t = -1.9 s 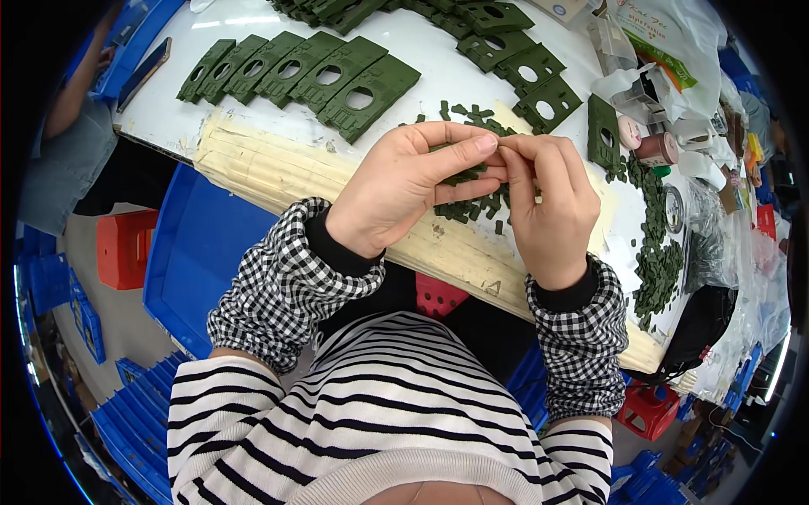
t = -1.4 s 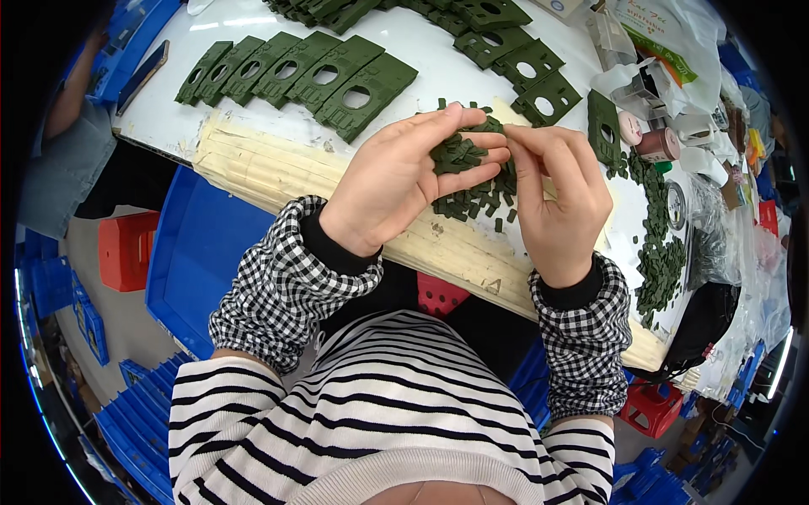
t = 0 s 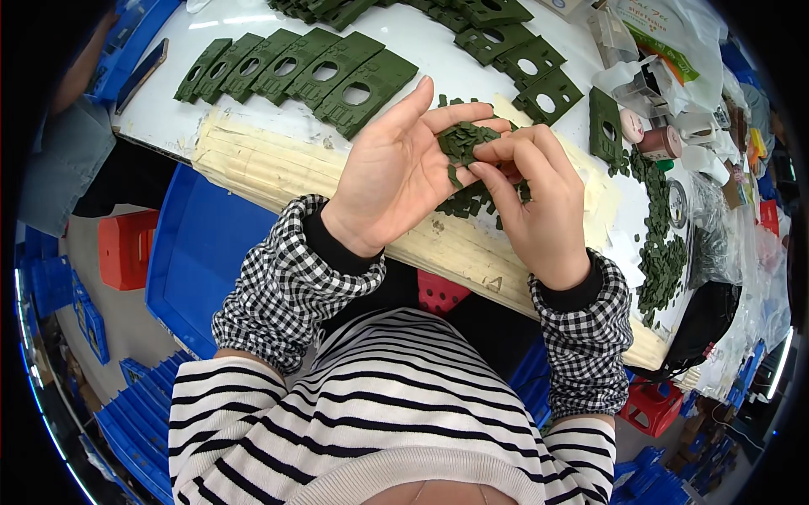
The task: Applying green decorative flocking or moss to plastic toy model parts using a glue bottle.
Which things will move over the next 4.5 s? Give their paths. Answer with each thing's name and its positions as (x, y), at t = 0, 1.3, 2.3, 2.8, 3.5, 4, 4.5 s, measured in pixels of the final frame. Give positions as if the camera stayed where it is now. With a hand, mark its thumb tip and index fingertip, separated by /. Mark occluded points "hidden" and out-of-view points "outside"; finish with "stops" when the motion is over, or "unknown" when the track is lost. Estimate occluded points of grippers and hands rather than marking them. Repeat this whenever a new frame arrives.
handful of small green plastic pieces: (465, 143) (455, 161) (452, 145) (451, 138) (463, 161) (459, 170) hidden
left hand: (415, 80)/(494, 111) (483, 132)/(498, 128) (488, 130)/(497, 147) (419, 73)/(485, 98) (475, 120)/(510, 135) (486, 129)/(503, 136) (485, 130)/(501, 134)
right hand: (482, 168)/(490, 157) (514, 147)/(513, 128) (513, 149)/(517, 137) (514, 145)/(518, 134) (515, 152)/(518, 135) (515, 148)/(516, 139) (514, 144)/(516, 136)

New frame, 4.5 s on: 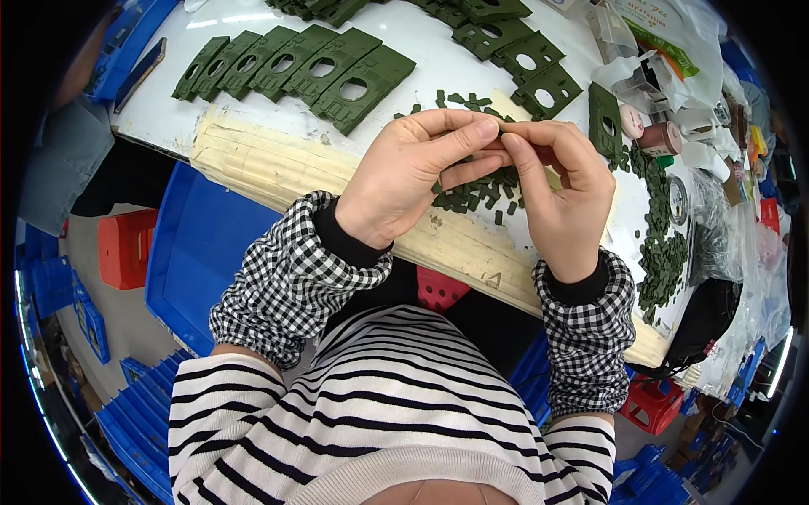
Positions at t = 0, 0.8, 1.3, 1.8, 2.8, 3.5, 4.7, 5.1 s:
left hand: (482, 123)/(499, 127) (484, 117)/(496, 121) (458, 93)/(492, 107) (426, 73)/(500, 105) (474, 106)/(485, 109) (478, 108)/(487, 110) (486, 121)/(502, 122) (442, 76)/(490, 97)
right hand: (511, 137)/(514, 130) (507, 142)/(509, 134) (515, 135)/(522, 125) (494, 154)/(482, 127) (520, 134)/(512, 116) (517, 138)/(512, 120) (519, 137)/(519, 110) (517, 136)/(512, 116)

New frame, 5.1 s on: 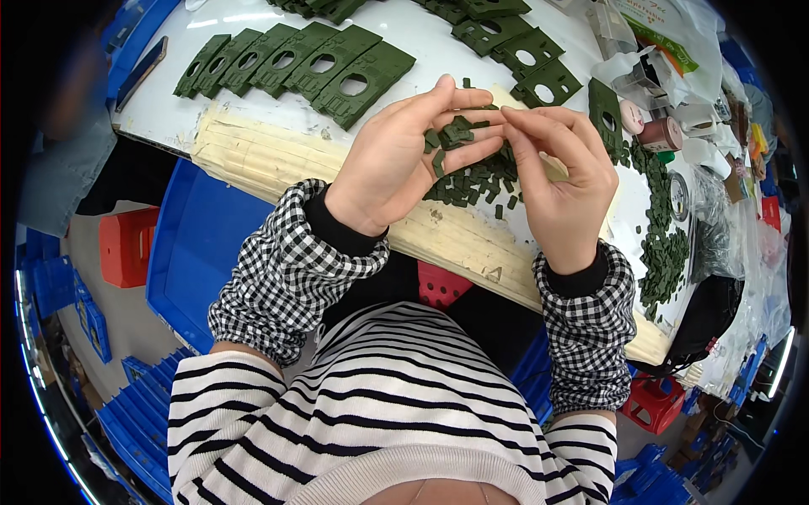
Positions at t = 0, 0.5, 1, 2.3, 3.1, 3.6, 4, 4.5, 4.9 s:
handful of small green plastic pieces: (451, 134) (462, 150) (454, 150) (460, 147) (478, 139) hidden hidden hidden hidden
left hand: (442, 73)/(490, 95) (460, 86)/(510, 111) (484, 110)/(506, 113) (434, 67)/(498, 99) (439, 54)/(508, 80) (496, 105)/(513, 110) (489, 108)/(506, 107) stops
right hand: (517, 132)/(512, 113) (503, 138)/(502, 126) (510, 132)/(511, 118) (501, 138)/(508, 129) (479, 154)/(487, 130) (519, 128)/(524, 119) (524, 129)/(525, 118) (516, 133)/(519, 125) (513, 133)/(519, 124)

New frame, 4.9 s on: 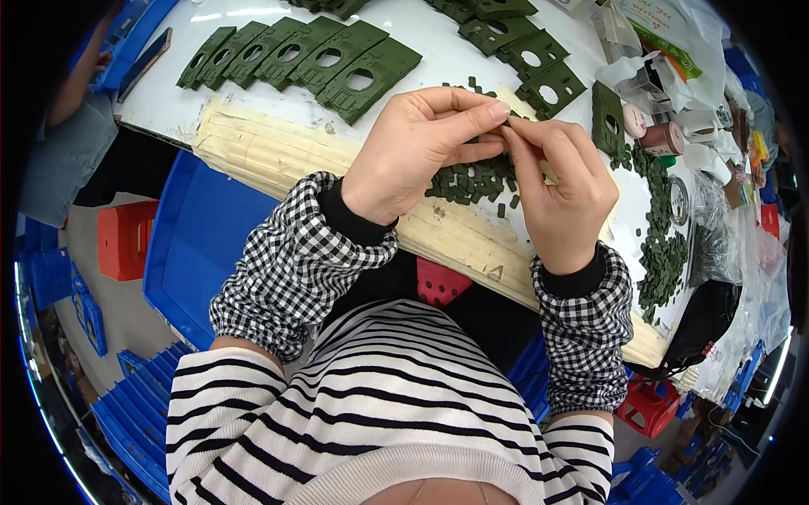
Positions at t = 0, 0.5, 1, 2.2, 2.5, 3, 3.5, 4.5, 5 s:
stack of five green tank hull plates: (325, 61) (325, 61) (325, 61) (325, 61) (325, 61) (313, 47) (313, 49) (252, 179) (304, 148)
left hand: (494, 108)/(507, 112) (486, 108)/(500, 106) (416, 35)/(491, 55) (346, 55)/(299, 47) (368, 79)/(310, 52) (349, 77)/(280, 55) (339, 81)/(282, 55) (279, 182)/(239, 178) (323, 164)/(291, 134)
right hand: (514, 133)/(520, 124) (518, 129)/(522, 121) (510, 129)/(520, 127) (543, 190)/(550, 186) (589, 244)/(595, 238) (623, 272)/(627, 270) (618, 286)/(619, 283) (595, 320)/(591, 316) (598, 352)/(595, 347)

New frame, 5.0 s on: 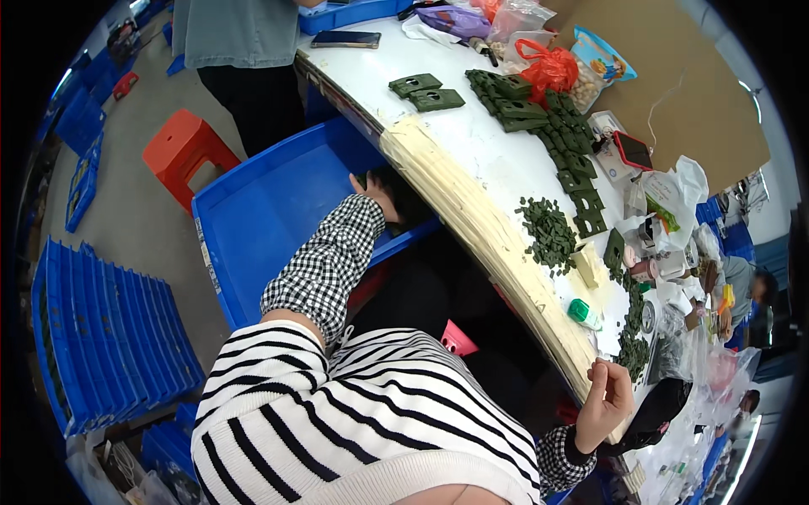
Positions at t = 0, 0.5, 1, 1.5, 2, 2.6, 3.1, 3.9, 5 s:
pair of green tank hull plates: (426, 92) (426, 92) (428, 92) (297, 151) (349, 158) hidden hidden hidden hidden
green tank hull plate: (511, 86) (511, 86) (511, 86) (511, 86) (511, 86) (511, 86) (511, 86) (515, 87) (621, 165)
white and green glue bottle: (585, 316) (585, 316) (585, 316) (585, 316) (585, 316) (585, 316) (585, 316) (609, 335) (676, 293)
left hand: (403, 221)/(388, 185) (348, 148)/(341, 147) (426, 118)/(417, 103) (299, 175)/(285, 168) (347, 174)/(344, 161) (391, 243)/(378, 195) (364, 196)/(347, 175) (522, 99)/(516, 79) (608, 177)/(629, 148)
right hand: (601, 367)/(598, 367) (595, 363)/(593, 365) (591, 344)/(591, 344) (593, 333)/(590, 334) (589, 346)/(588, 346) (578, 333)/(578, 333) (588, 344)/(591, 340) (589, 336)/(616, 323) (683, 292)/(673, 279)

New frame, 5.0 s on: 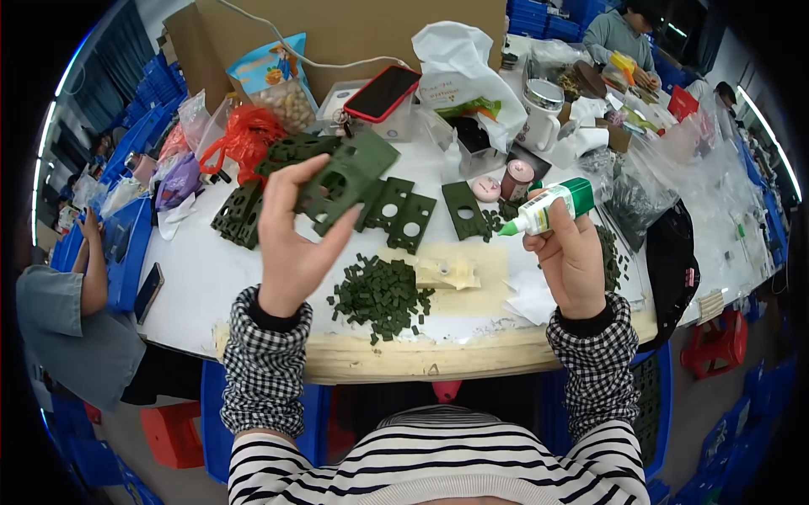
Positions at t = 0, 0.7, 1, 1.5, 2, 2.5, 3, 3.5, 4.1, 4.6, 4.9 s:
green tank hull plate: (344, 178) (422, 245) (425, 247) (428, 250) (427, 249) (427, 248) (425, 247) (425, 248) (412, 245) (429, 306) (428, 308)
white and green glue bottle: (551, 207) (508, 214) (506, 209) (502, 213) (500, 215) (501, 214) (498, 215) (497, 215) (501, 218) (467, 245) (463, 245)
left hand: (344, 210)/(322, 161) (405, 274)/(401, 215) (410, 275)/(407, 221) (411, 278)/(410, 224) (412, 278)/(413, 223) (413, 277)/(412, 221) (412, 276)/(411, 221) (413, 277)/(412, 220) (397, 270)/(386, 199) (413, 296)/(444, 247) (413, 300)/(444, 246)
right hand: (559, 197)/(534, 191) (495, 226)/(494, 200) (504, 213)/(490, 198) (491, 224)/(486, 201) (487, 223)/(484, 204) (496, 219)/(488, 202) (488, 222)/(484, 204) (488, 222)/(483, 206) (526, 210)/(487, 210) (456, 264)/(446, 236) (452, 267)/(441, 239)

